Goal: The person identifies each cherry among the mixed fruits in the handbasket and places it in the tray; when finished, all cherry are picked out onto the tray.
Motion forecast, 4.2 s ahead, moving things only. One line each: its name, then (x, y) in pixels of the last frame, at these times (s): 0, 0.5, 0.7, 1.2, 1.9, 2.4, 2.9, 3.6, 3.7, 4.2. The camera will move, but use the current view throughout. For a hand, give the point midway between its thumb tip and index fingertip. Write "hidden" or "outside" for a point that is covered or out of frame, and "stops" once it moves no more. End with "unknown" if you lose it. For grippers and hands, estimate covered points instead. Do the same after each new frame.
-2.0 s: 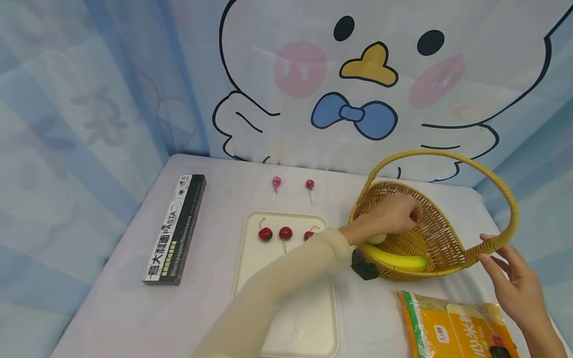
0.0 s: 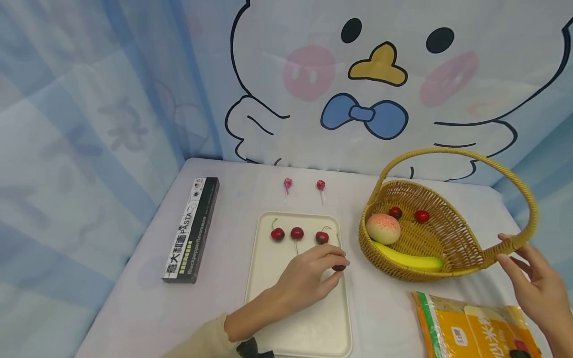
dark red cherry: (338, 266) (324, 281) (324, 283) (323, 280) stops
left hand: (346, 269) (331, 282) (332, 281) (339, 262) (383, 242) (408, 227) (430, 217) (440, 200) stops

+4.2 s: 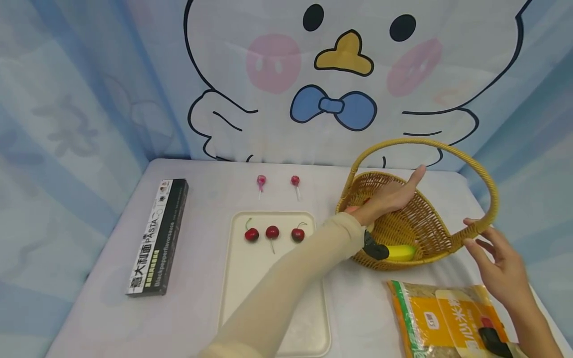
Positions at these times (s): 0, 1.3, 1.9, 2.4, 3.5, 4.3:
bright red cherry: hidden hidden (406, 205) (384, 211) (314, 234) (273, 255)
left hand: (413, 190) (413, 213) (415, 211) (395, 217) (327, 239) (285, 259)

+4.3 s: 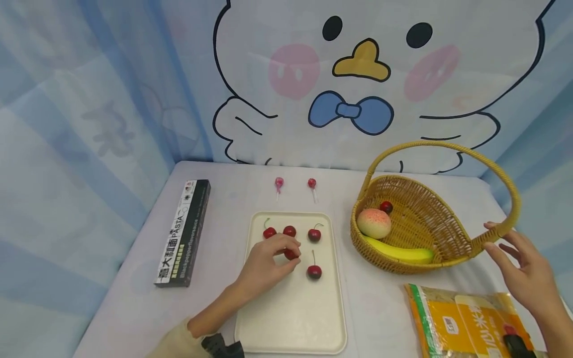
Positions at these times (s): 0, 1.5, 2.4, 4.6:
left hand: (302, 257) (310, 243) (360, 221) unknown

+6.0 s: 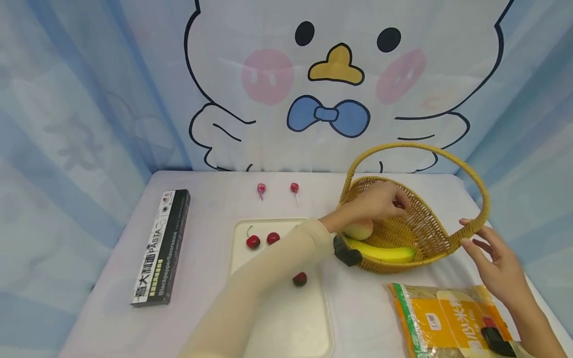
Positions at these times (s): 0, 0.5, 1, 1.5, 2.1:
dark red cherry: hidden (379, 213) (368, 220) (344, 227) (290, 229)
left hand: (405, 211) (390, 218) (378, 224) (353, 229) (304, 231)

